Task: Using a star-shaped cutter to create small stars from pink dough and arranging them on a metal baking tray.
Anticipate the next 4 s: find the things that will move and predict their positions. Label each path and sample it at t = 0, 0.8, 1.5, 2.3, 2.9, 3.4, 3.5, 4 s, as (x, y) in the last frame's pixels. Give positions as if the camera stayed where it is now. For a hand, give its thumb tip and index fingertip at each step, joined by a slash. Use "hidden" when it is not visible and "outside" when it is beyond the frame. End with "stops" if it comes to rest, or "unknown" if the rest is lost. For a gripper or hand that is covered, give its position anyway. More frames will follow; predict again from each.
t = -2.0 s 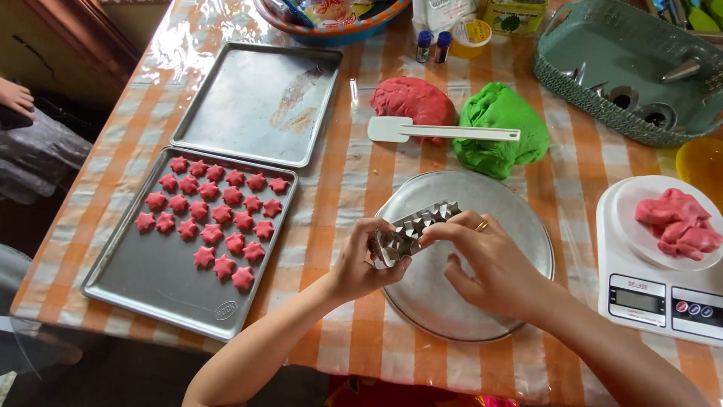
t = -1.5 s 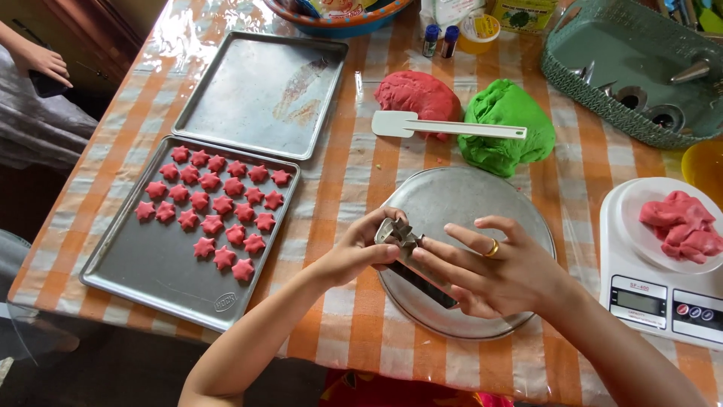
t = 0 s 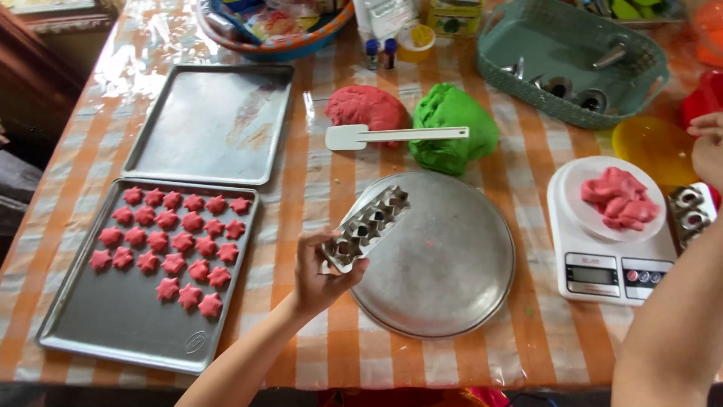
metal multi-star cutter with black handle: (365, 230) (374, 232) (373, 235) (383, 243) (381, 235) (376, 265) (377, 271) (366, 289)
left hand: (365, 264)/(337, 239) (370, 269)/(344, 243) (368, 269)/(344, 240) (377, 277)/(356, 247) (381, 288)/(376, 281) (342, 262)/(350, 234) (341, 260)/(352, 237) (337, 255)/(356, 243)
right hand: (692, 135)/(695, 124) (676, 168)/(665, 124) (547, 178)/(518, 165) (428, 261)/(396, 236) (433, 268)/(414, 201) (429, 293)/(393, 260) (436, 300)/(392, 269) (421, 333)/(376, 302)

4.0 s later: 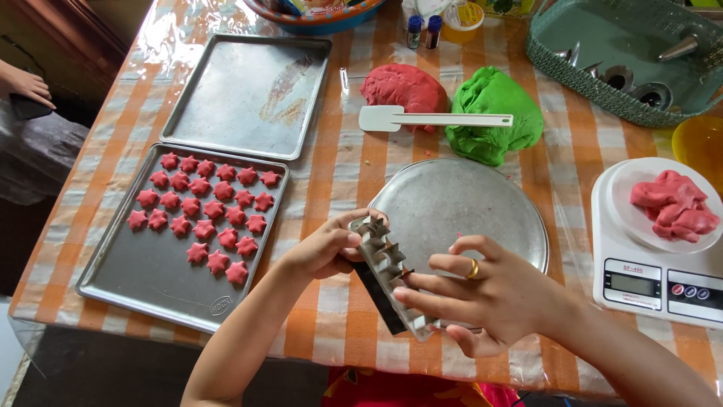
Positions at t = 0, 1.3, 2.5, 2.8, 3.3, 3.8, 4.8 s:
metal multi-star cutter with black handle: (390, 277) (380, 207) (404, 230) (446, 182) (469, 194) (441, 195) (442, 225)
left hand: (363, 240)/(382, 230) (355, 219)/(347, 180) (414, 263)/(412, 223) (439, 214)/(456, 166) (455, 227)/(485, 166) (436, 224)/(446, 175) (440, 263)/(452, 196)
right hand: (446, 329)/(400, 291) outside outside outside (529, 223)/(509, 205) (488, 254)/(484, 244) (519, 282)/(516, 211)

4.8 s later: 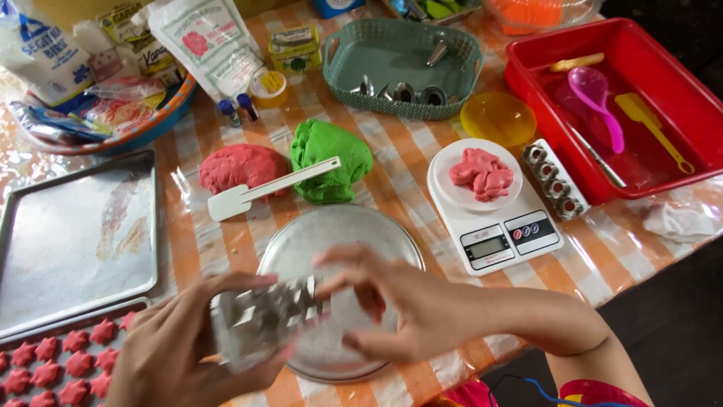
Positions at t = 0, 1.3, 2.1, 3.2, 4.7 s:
metal multi-star cutter with black handle: (269, 317) (313, 283) (200, 323) (277, 334) (299, 300)
left hand: (286, 352)/(264, 286) (327, 341)/(300, 272) (229, 356)/(241, 327) (255, 392)/(271, 326) (288, 302)/(286, 251)
right hand: (351, 337)/(317, 276) (346, 275)/(331, 209) (368, 358)/(374, 361) (366, 345)/(324, 283) (399, 356)/(365, 319)

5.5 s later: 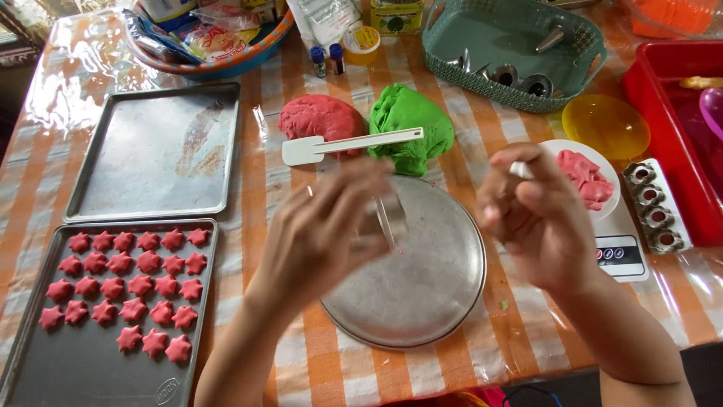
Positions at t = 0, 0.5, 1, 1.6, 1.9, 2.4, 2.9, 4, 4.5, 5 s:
metal multi-star cutter with black handle: (378, 220) (428, 239) (451, 252) (441, 192) (449, 176) (426, 221) (334, 189) (261, 222) stops
white spatula: (351, 144) (351, 144) (351, 144) (351, 144) (351, 144) (351, 144) (351, 144) (351, 144) (353, 148) (431, 235)
left hand: (404, 231)/(385, 193) (394, 292)/(363, 209) (387, 312)/(416, 298) (428, 290)/(431, 283) (431, 274)/(435, 271) (381, 262)/(409, 249) (343, 216)/(326, 174) (325, 170)/(321, 132) (321, 160)/(328, 152) (418, 189)/(420, 172)
right hand: (520, 191)/(498, 168) (476, 265)/(523, 180) (486, 255)/(523, 209) (460, 315)/(473, 278) (549, 308)/(517, 185) (459, 290)/(471, 280) (535, 244)/(557, 228) (511, 199)/(512, 200) (514, 193)/(519, 198) (433, 237)/(458, 214)

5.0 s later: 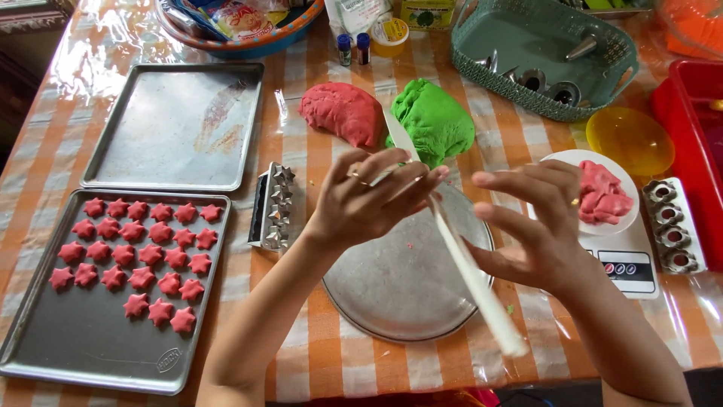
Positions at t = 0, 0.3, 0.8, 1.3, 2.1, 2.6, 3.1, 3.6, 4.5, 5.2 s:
white spatula: (446, 232) (470, 190) (517, 152) (531, 148) (544, 143) (548, 138) (671, 163) (709, 187) (494, 194) (494, 194)
small portion of pink dough: (602, 193) (602, 193) (602, 193) (602, 193) (602, 193) (602, 193) (602, 193) (602, 193) (602, 193) (580, 171)
left hand: (437, 184)/(442, 166) (423, 168)/(435, 155) (334, 189)/(347, 199) (349, 166)/(355, 175) (447, 189)/(445, 178) (449, 192)/(446, 184) (433, 113)/(417, 123) (333, 103)/(323, 98) (362, 202)/(370, 194) (406, 268)/(406, 269)
right hand: (448, 234)/(477, 212) (475, 192)/(477, 189) (502, 145)/(501, 152) (511, 144)/(507, 153) (527, 137)/(520, 143) (534, 131)/(522, 136) (639, 167)/(621, 156) (697, 184)/(670, 168) (531, 219)/(507, 197) (581, 165)/(577, 191)

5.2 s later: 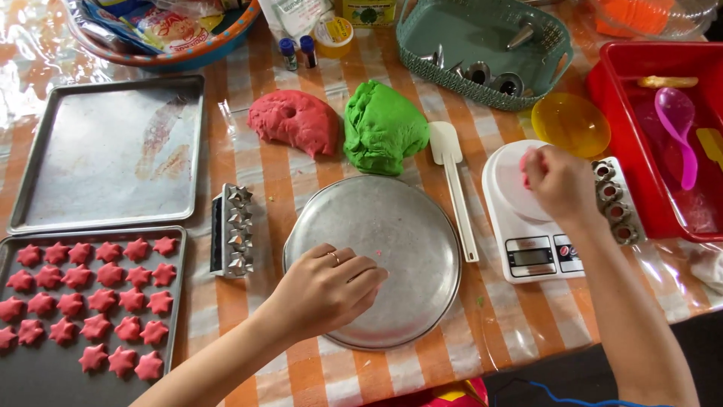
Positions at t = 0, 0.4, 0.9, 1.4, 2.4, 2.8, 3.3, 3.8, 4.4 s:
small portion of pink dough: (529, 172) (453, 219) (358, 271) (354, 260) (362, 248) (360, 250) (384, 288) (369, 271) (368, 284)
round metal plate: (372, 262) (372, 262) (372, 262) (372, 262) (384, 266) (386, 266) (392, 275) (387, 266) (389, 267)
left hand: (378, 279)/(378, 280) (355, 303)/(361, 290) (370, 291)/(364, 244) (368, 288)/(352, 252) (372, 294)/(340, 239) (368, 292)/(343, 240) (369, 294)/(347, 243) (362, 307)/(355, 244) (351, 298)/(351, 247)
right hand: (532, 152)/(531, 176) (458, 209)/(457, 201) (382, 271)/(354, 209) (360, 274)/(342, 252) (379, 247)/(354, 231) (360, 277)/(348, 248) (372, 280)/(388, 282) (362, 299)/(348, 218) (357, 293)/(364, 269)

